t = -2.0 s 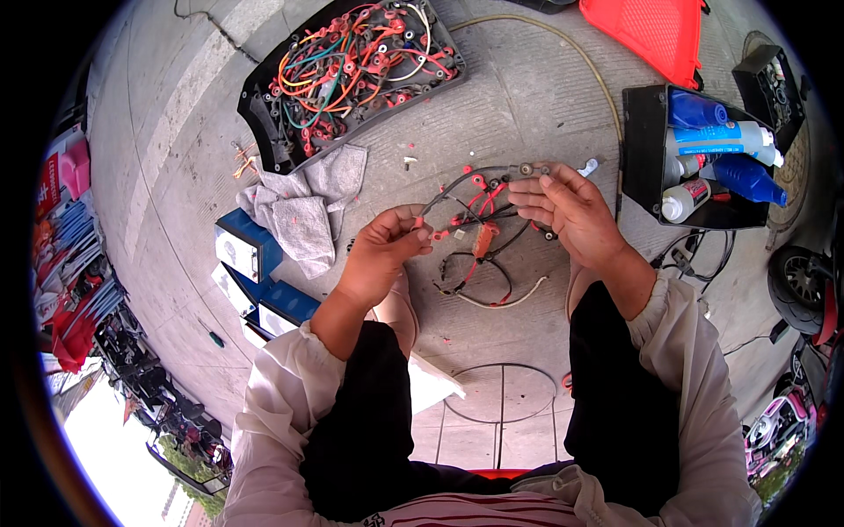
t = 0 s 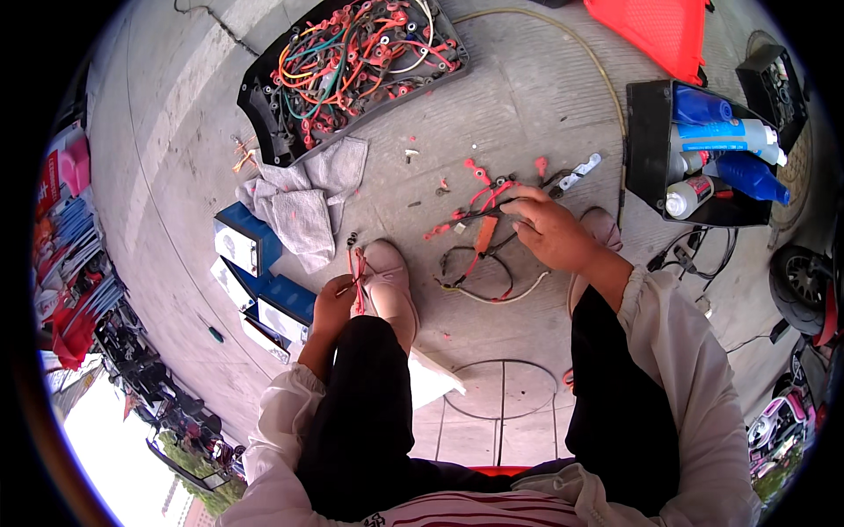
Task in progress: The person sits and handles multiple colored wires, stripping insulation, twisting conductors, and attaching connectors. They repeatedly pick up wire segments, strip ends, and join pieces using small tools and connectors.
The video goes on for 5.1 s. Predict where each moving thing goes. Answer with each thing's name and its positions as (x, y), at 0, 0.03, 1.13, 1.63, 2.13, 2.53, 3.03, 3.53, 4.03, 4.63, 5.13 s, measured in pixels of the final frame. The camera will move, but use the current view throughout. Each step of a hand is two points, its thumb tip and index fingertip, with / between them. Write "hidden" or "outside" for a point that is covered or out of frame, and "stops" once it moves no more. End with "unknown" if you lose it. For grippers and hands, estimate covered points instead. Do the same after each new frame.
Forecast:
red and black lead with white plug: (475, 215) (475, 215) (450, 217) (445, 224) outside outside hidden outside outside hidden hidden
left hand: (358, 287)/(354, 276) (356, 291)/(353, 281) (426, 201)/(438, 205) (416, 202)/(427, 207) outside outside unknown
right hand: (522, 222)/(510, 203) (519, 225)/(505, 204) (465, 217)/(467, 228) (472, 225)/(458, 239) outside unknown

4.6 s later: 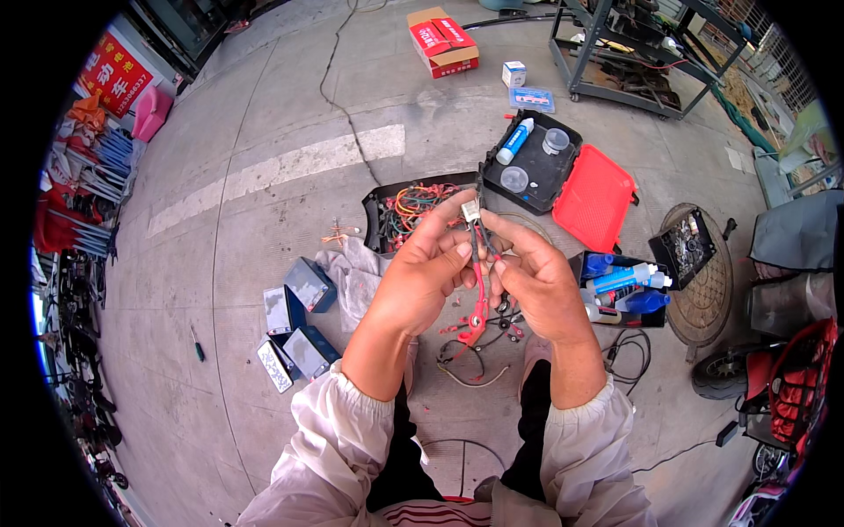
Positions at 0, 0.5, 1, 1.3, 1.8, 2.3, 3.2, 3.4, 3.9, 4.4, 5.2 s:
red and black lead with white plug: (480, 267) (470, 259) (470, 258) (466, 244) (473, 248) (505, 209) (484, 207) (490, 211) (498, 240) (485, 239) (476, 245)
left hand: (474, 245)/(471, 195) (456, 230)/(470, 223) (464, 232)/(468, 240) (476, 248)/(471, 231) (482, 259)/(479, 237) (471, 243)/(470, 215) (434, 225)/(432, 214) (440, 225)/(442, 217) (470, 252)/(484, 239) (475, 247)/(488, 242) (465, 241)/(479, 240)
right hand: (496, 264)/(485, 218) (484, 251)/(478, 239) (486, 253)/(481, 243) (486, 249)/(482, 238) (487, 244)/(485, 232) (513, 240)/(512, 224) (545, 221)/(546, 203) (553, 218)/(543, 203) (548, 217)/(537, 207) (511, 232)/(505, 215) (506, 246)/(499, 226)

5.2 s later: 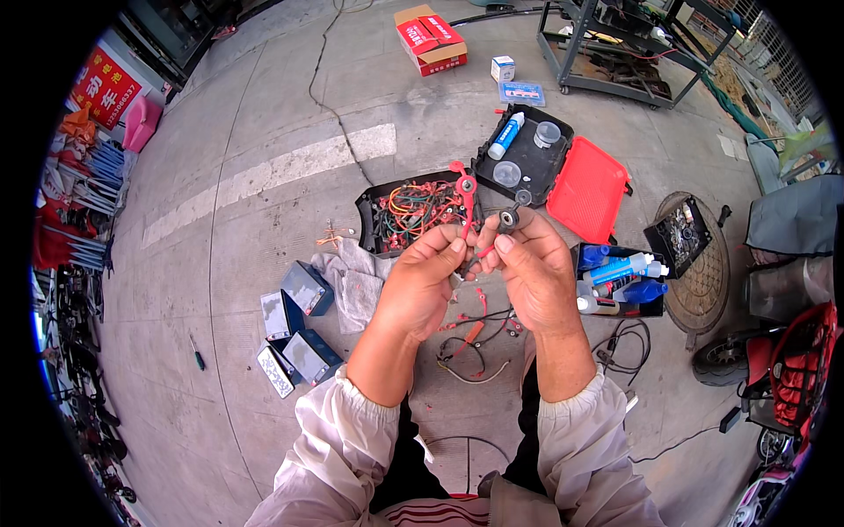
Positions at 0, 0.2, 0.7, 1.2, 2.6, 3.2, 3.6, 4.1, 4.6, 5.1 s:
red and black lead with white plug: (472, 241) (475, 221) (482, 226) (478, 235) (463, 374) stops
wavy black cable with terminals: hidden hidden hidden hidden (476, 311) (474, 291) hidden hidden hidden hidden
kinked black cable with red terminal: hidden hidden hidden hidden hidden hidden (488, 314) (490, 323) (469, 302) (464, 287)
curved black cable with red terminal: hidden hidden hidden hidden hidden hidden (497, 317) (497, 317) (479, 302) (468, 279)
left hand: (461, 238)/(474, 236) (458, 243)/(459, 239) (464, 251)/(462, 243) (470, 256)/(463, 242) (437, 312)/(449, 324) (432, 302)/(437, 304) (382, 245)/(379, 242) (394, 280)/(395, 279) (432, 292)/(435, 290) (417, 270)/(431, 270)
right hand: (502, 242)/(494, 221) (512, 222)/(526, 189) (518, 218)/(513, 206) (518, 220)/(515, 207) (489, 312)/(486, 306) (491, 296)/(487, 284) (519, 289)/(521, 281) (524, 322)/(520, 309) (503, 299)/(500, 294) (504, 285)/(503, 276)

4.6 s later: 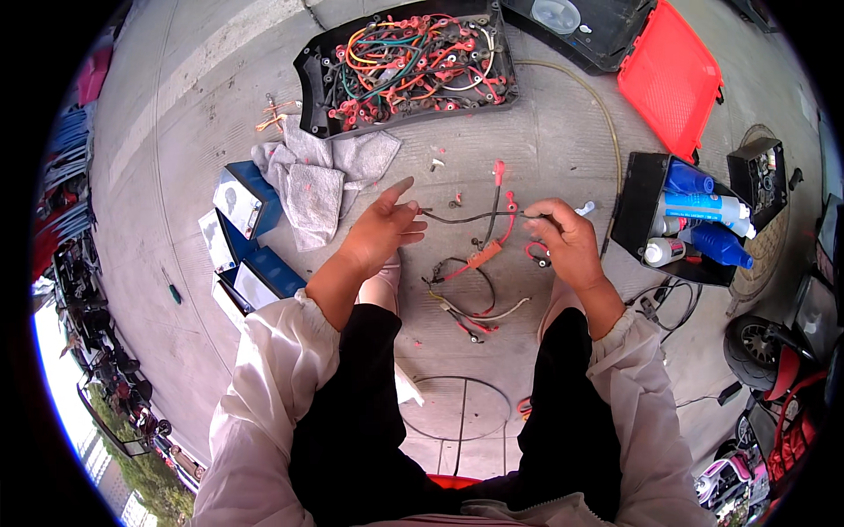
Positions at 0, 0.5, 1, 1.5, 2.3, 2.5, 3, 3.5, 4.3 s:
kinked black cable with red terminal: (477, 217) (469, 202) (471, 195) (470, 190) (455, 187) (449, 187) (427, 176) (437, 175) (437, 175)
curved black cable with red terminal: (494, 215) (478, 181) (502, 148) stops
short red jumper wire: (533, 252) (533, 252) (533, 252) (533, 252) (533, 252) (533, 252) (532, 251) (498, 227) (458, 160)
left hand: (414, 200)/(421, 193) (379, 173)/(409, 170) (382, 176)/(406, 164) (381, 177)/(397, 170) (365, 181)/(379, 177) (359, 183)/(374, 182) (362, 198)/(374, 196) (417, 207)/(426, 213) (436, 163)/(449, 155)
right hand: (535, 222)/(531, 214) (543, 206)/(542, 188) (564, 197)/(554, 180) (561, 196)/(550, 180) (549, 200)/(536, 186) (559, 201)/(545, 188) (551, 249)/(556, 241) (519, 234)/(525, 225) (542, 215)/(546, 195)

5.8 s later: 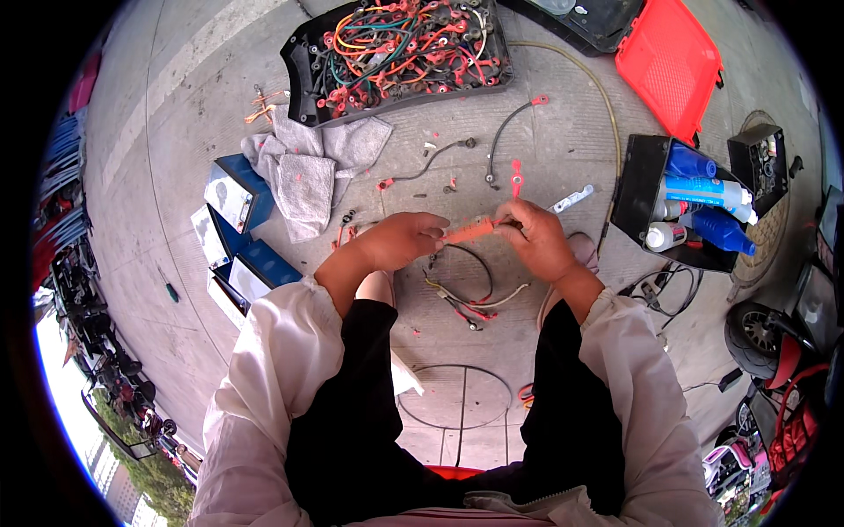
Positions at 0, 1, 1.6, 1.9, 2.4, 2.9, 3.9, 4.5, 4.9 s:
red wire with orange fuse holder: (470, 231) (476, 198) (473, 193) (470, 186) (463, 176) (426, 154) (432, 75) stops
long black cable with ring terminals: (483, 263) (483, 263) (483, 263) (483, 263) (483, 263) (483, 263) (472, 260) (460, 230) (476, 231)
left hand: (441, 243)/(447, 228) (446, 220)/(455, 200) (458, 213)/(461, 198) (454, 204)/(458, 191) (453, 196)/(453, 191) (422, 171)/(431, 176) (430, 271)/(442, 248) (435, 212)/(454, 204) (456, 218)/(462, 209)
right hand: (501, 230)/(505, 218) (504, 208)/(504, 184) (501, 209)/(505, 191) (502, 208)/(505, 193) (513, 196)/(515, 183) (520, 194)/(517, 183) (504, 247)/(509, 241) (493, 244)/(487, 232) (473, 235)/(462, 210)

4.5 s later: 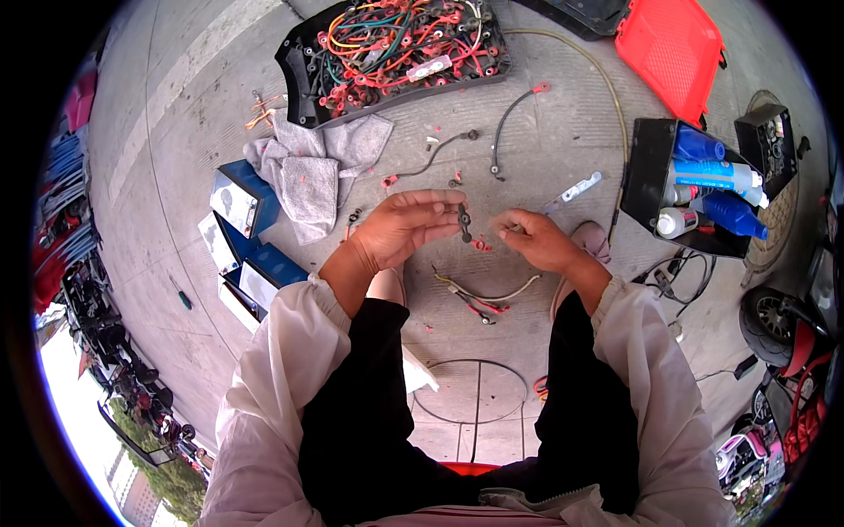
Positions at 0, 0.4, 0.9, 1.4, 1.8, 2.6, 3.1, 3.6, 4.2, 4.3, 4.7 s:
long black cable with ring terminals: (467, 224) (484, 224) (488, 264) (476, 236) (482, 222) (454, 186) (458, 152) (459, 167) (392, 3) hidden hidden
left hand: (440, 207)/(460, 198) (462, 212)/(468, 203) (465, 202)/(474, 208) (433, 174)/(446, 177) (448, 182)/(455, 175) (419, 171)/(414, 161) (475, 200)/(477, 214) (454, 200)/(467, 210) (376, 79)/(375, 66) (382, 90)/(367, 76) (413, 160)/(408, 148)
right hand: (502, 236)/(496, 224) (480, 229)/(468, 203) (531, 167)/(523, 170) (553, 166)/(519, 196) (535, 195)/(519, 192) (507, 222)/(491, 192) (492, 222)/(499, 193) (487, 220)/(487, 205) (528, 190)/(527, 165) (523, 197)/(520, 170) (510, 202)/(499, 177)

